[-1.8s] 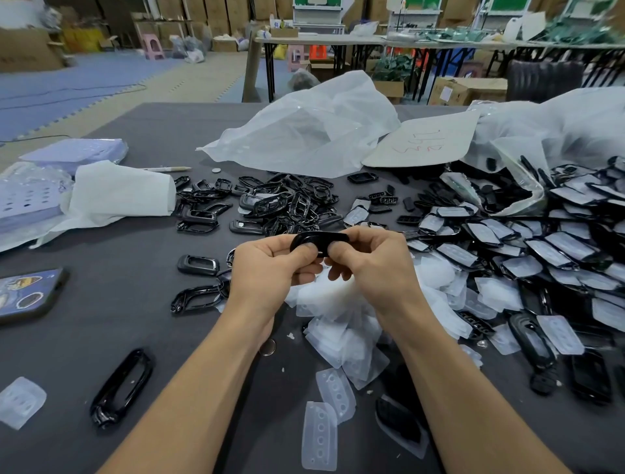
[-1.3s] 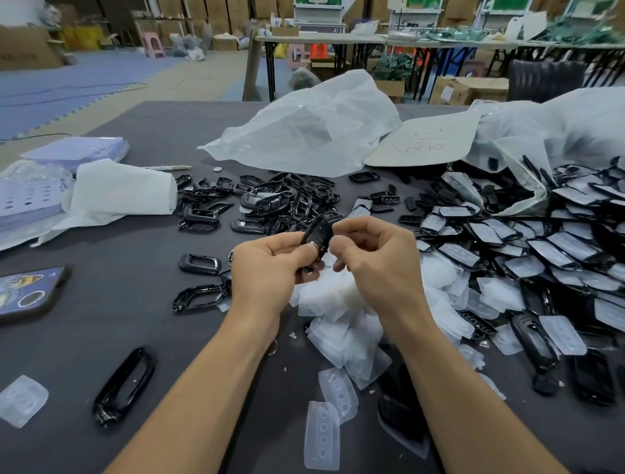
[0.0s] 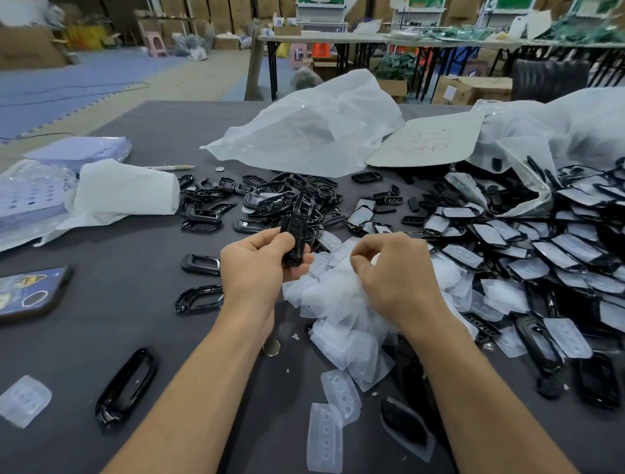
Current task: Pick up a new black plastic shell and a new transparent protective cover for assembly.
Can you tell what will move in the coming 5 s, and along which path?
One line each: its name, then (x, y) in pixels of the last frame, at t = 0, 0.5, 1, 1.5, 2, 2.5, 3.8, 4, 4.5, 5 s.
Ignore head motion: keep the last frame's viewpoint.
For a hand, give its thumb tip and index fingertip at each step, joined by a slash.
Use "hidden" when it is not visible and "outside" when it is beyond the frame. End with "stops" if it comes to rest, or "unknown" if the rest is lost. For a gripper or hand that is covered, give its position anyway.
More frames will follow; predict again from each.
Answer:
black plastic key shell: (293, 239) (302, 243) (319, 245) (309, 241) (303, 236) (300, 234) (317, 246) (321, 253) (322, 245) (327, 253)
transparent protective cover: hidden hidden (343, 240) (329, 244) (324, 238) (337, 241) (336, 247) (336, 242) (335, 239) (330, 246)
left hand: (290, 239)/(290, 235) (295, 243)/(302, 241) (319, 246)/(332, 240) (308, 245)/(315, 242) (303, 237)/(313, 236) (299, 235)/(309, 234) (315, 246)/(321, 237) (319, 248)/(323, 239) (318, 246)/(322, 235) (336, 241)/(336, 237)
right hand: (357, 256)/(350, 265) (323, 263)/(325, 258) (333, 247)/(341, 236) (327, 241)/(333, 250) (329, 246)/(330, 251) (333, 246)/(339, 219) (327, 247)/(333, 244) (332, 238)/(341, 238) (341, 232)/(338, 246) (335, 236)/(333, 256)

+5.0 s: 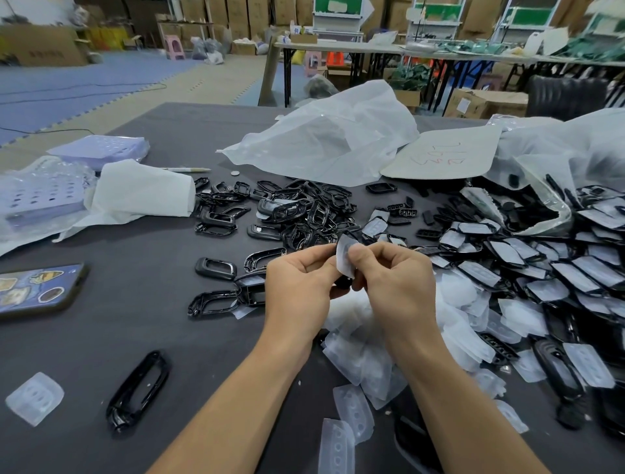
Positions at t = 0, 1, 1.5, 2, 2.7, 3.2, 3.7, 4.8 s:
transparent protective cover: (346, 256) (350, 251) (347, 253) (353, 261) (346, 263) (340, 266) (338, 265) (341, 270)
left hand: (352, 251)/(352, 248) (344, 265)/(354, 247) (348, 263)/(360, 244) (353, 269)/(368, 253) (340, 262)/(346, 257) (337, 261)/(335, 252) (328, 258)/(329, 247) (327, 262)/(336, 261)
right hand: (351, 246)/(348, 267) (352, 242)/(359, 260) (349, 254)/(352, 253) (356, 250)/(358, 251) (356, 265)/(348, 252) (343, 262)/(342, 263) (343, 264)/(335, 261) (350, 261)/(344, 253)

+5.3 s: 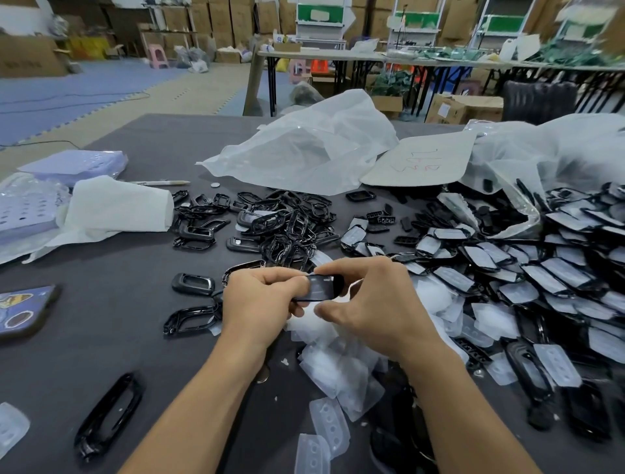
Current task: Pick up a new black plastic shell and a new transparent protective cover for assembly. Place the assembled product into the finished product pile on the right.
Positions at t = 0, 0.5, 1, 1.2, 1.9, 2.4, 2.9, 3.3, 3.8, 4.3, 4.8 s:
black plastic key shell frame: hidden hidden hidden hidden (284, 276) (282, 263) (262, 244) (298, 271) (302, 279) stops
left hand: (308, 287)/(313, 279) (280, 257)/(291, 264) (295, 280)/(298, 276) (283, 279)/(294, 280) (295, 275)/(292, 262) (282, 274)/(283, 250) (263, 243)/(263, 230) (291, 267)/(300, 259) (290, 271)/(303, 260) (302, 284)/(309, 263) (299, 289)/(304, 284)
right hand: (315, 306)/(312, 273) (413, 252)/(463, 228) (346, 277)/(337, 268) (376, 242)/(361, 234) (391, 239)/(379, 233) (320, 264)/(309, 261) (324, 268)/(323, 267) (324, 265)/(313, 256) (312, 263)/(314, 264) (331, 264)/(318, 264) (323, 280)/(311, 269)

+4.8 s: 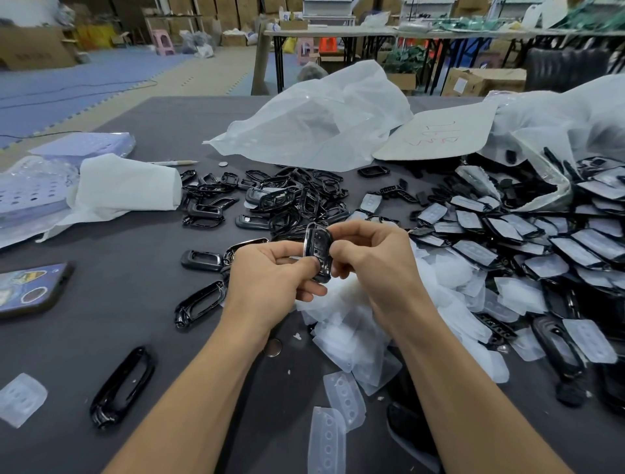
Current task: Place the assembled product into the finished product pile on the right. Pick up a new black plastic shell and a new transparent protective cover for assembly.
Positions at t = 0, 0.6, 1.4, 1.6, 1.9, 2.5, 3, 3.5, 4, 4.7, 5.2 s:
black plastic key shell frame: (317, 252) (319, 250) (308, 242) (298, 238) (307, 237) (316, 251) (320, 262) (326, 260) (329, 244) (326, 241) (326, 250)
small black button insert: (319, 245) (320, 244) (319, 235) (332, 228) (314, 237) (319, 251) (321, 260) (326, 260) (329, 244) (326, 241) (326, 250)
left hand: (312, 263)/(317, 257) (315, 260)/(325, 249) (329, 248)/(325, 238) (313, 252)/(313, 243) (321, 253)/(309, 215) (307, 240)/(322, 256) (321, 246)/(319, 268) (318, 248)/(321, 244) (319, 252)/(315, 253) (316, 252)/(313, 261) (317, 248)/(320, 244)
right hand: (337, 253)/(324, 242) (329, 247)/(325, 239) (322, 241)/(320, 228) (344, 227)/(346, 232) (332, 232)/(336, 241) (324, 240)/(325, 247) (321, 248)/(329, 254) (326, 250)/(324, 249) (335, 243)/(335, 230) (329, 244)/(330, 222) (334, 244)/(327, 227)

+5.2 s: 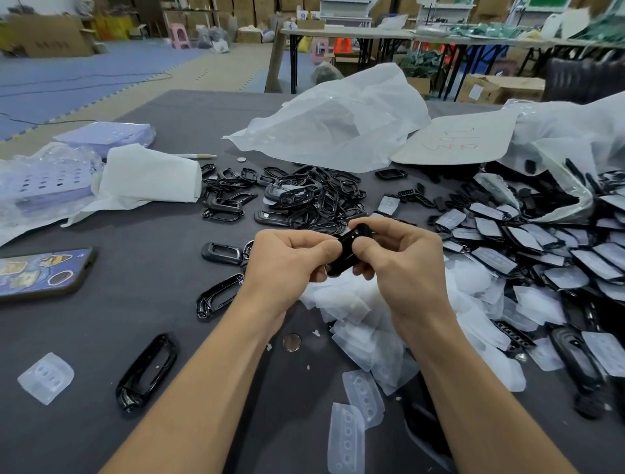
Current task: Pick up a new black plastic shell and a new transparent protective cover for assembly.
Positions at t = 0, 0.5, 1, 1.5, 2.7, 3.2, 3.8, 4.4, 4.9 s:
black plastic key shell frame: (348, 249) (355, 241) (341, 245) (340, 251) (339, 258) (335, 248) (332, 241) (331, 241) (338, 242)
small black button insert: (348, 249) (355, 241) (339, 244) (340, 250) (337, 252) (335, 246) (332, 238) (331, 241) (338, 242)
left hand: (338, 247)/(342, 243) (342, 248)/(351, 233) (319, 251)/(348, 220) (321, 240)/(315, 206) (332, 241)/(331, 230) (328, 254)/(336, 239) (325, 246)/(330, 233) (322, 240)/(328, 237) (326, 251)/(326, 218)
right hand: (355, 244)/(350, 227) (358, 241)/(357, 233) (356, 267)/(345, 224) (345, 276)/(338, 234) (341, 251)/(331, 236) (350, 247)/(342, 231) (349, 240)/(346, 235) (344, 244)/(346, 229) (345, 258)/(340, 248)

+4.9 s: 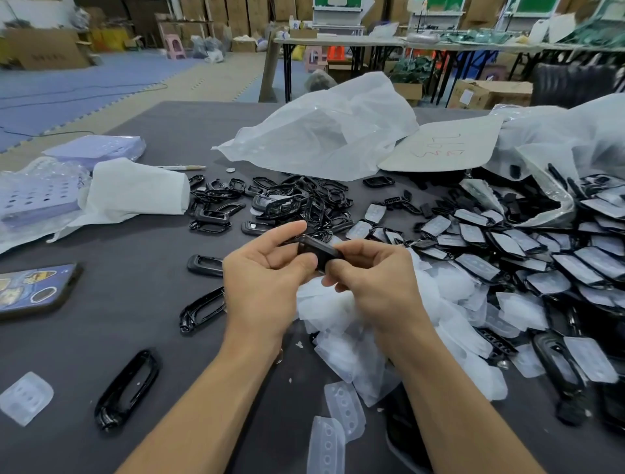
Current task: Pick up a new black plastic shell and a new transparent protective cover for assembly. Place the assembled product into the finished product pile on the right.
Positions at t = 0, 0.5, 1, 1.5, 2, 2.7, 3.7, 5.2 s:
black plastic key shell frame: (320, 253) (326, 252) (323, 264) (281, 256) (308, 268) (311, 270) (332, 268) (322, 268)
small black button insert: (320, 253) (326, 252) (323, 264) (280, 253) (308, 264) (311, 267) (332, 266) (322, 266)
transparent protective cover: hidden hidden hidden hidden (334, 247) (324, 273) (331, 266) (322, 267)
left hand: (309, 262)/(307, 230) (325, 258)/(325, 241) (319, 244)/(327, 253) (281, 257)/(290, 246) (306, 270)/(314, 255) (314, 270)/(322, 258) (322, 276)/(337, 256) (315, 256)/(316, 240)
right hand: (328, 269)/(322, 259) (328, 267)/(336, 264) (321, 270)/(322, 265) (312, 288)/(315, 274) (341, 246)/(347, 250) (321, 264)/(326, 258) (327, 248)/(335, 256) (323, 264)/(326, 264)

